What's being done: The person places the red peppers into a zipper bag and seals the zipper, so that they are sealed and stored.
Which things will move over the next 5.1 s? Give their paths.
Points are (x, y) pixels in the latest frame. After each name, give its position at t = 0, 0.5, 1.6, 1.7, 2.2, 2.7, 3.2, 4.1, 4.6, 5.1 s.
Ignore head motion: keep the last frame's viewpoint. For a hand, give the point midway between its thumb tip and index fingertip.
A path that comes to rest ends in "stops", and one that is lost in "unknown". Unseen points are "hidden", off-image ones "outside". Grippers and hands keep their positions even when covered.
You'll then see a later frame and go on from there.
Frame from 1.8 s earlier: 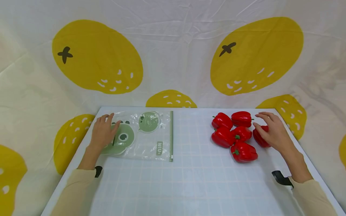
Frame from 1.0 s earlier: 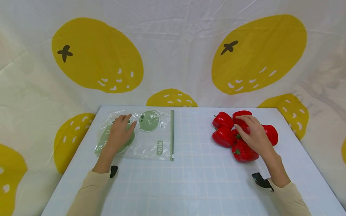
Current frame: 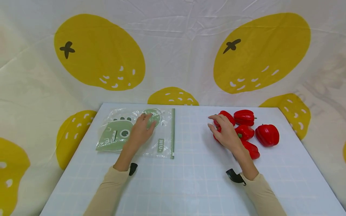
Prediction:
left hand: (153, 119) (163, 123) (175, 133) (174, 133) (172, 134) (170, 136) (169, 136) (165, 134) (158, 130) (153, 131)
right hand: (208, 124) (196, 123) (183, 123) (182, 124) (181, 127) (178, 135) (175, 138) stops

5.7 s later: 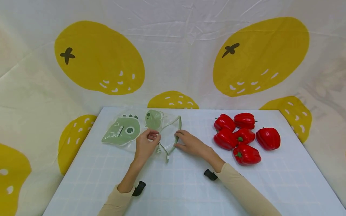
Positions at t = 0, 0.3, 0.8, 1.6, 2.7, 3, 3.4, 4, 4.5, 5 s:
red bell pepper: (225, 140) (225, 140) (225, 140) (225, 140) (224, 138) (222, 138) (218, 136) (208, 132) (199, 129) (191, 127)
left hand: (158, 136) (163, 135) (165, 134) stops
right hand: (174, 141) (177, 140) (186, 137) (207, 136) (221, 140) (221, 138) (219, 135) (211, 129) (203, 127) (195, 123)

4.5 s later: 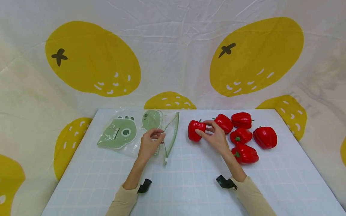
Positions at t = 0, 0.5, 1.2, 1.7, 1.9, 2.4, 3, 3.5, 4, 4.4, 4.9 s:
red bell pepper: (197, 130) (188, 128) (179, 129) (176, 130) (175, 130) (172, 130) (166, 128) (161, 126) (157, 125) stops
right hand: (201, 128) (193, 124) (182, 125) (179, 127) (178, 126) (176, 129) (172, 130) (169, 131) stops

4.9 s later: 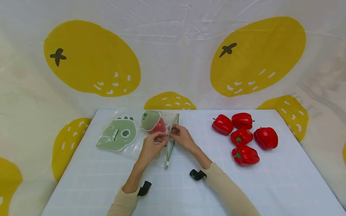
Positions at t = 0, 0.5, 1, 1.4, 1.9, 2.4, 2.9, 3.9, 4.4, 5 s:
red bell pepper: (223, 125) (223, 125) (223, 125) (223, 125) (223, 125) (223, 125) (222, 125) (222, 126) (217, 127) (210, 127)
right hand: (168, 133) (174, 132) (186, 127) (195, 123) (207, 119) (213, 121) (218, 121) (219, 122) (217, 120) (213, 122)

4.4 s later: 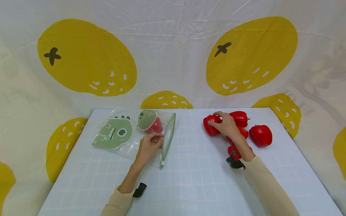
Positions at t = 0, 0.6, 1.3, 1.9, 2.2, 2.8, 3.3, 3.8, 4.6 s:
red bell pepper: (213, 125) (206, 125) (196, 126) (185, 127) (180, 128) (174, 129) (172, 130) (171, 130) (166, 127)
right hand: (213, 119) (209, 120) (201, 121) (191, 122) (186, 123) (179, 124) (176, 126) (175, 128) (171, 129)

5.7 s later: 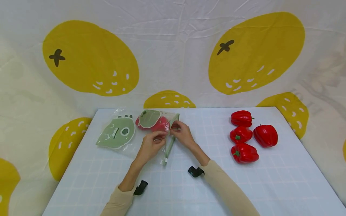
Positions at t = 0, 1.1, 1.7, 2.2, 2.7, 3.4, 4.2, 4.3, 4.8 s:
right hand: (169, 128) (169, 129) (176, 130) (186, 127) (197, 127) (218, 128) (238, 132) (240, 132) (241, 133)

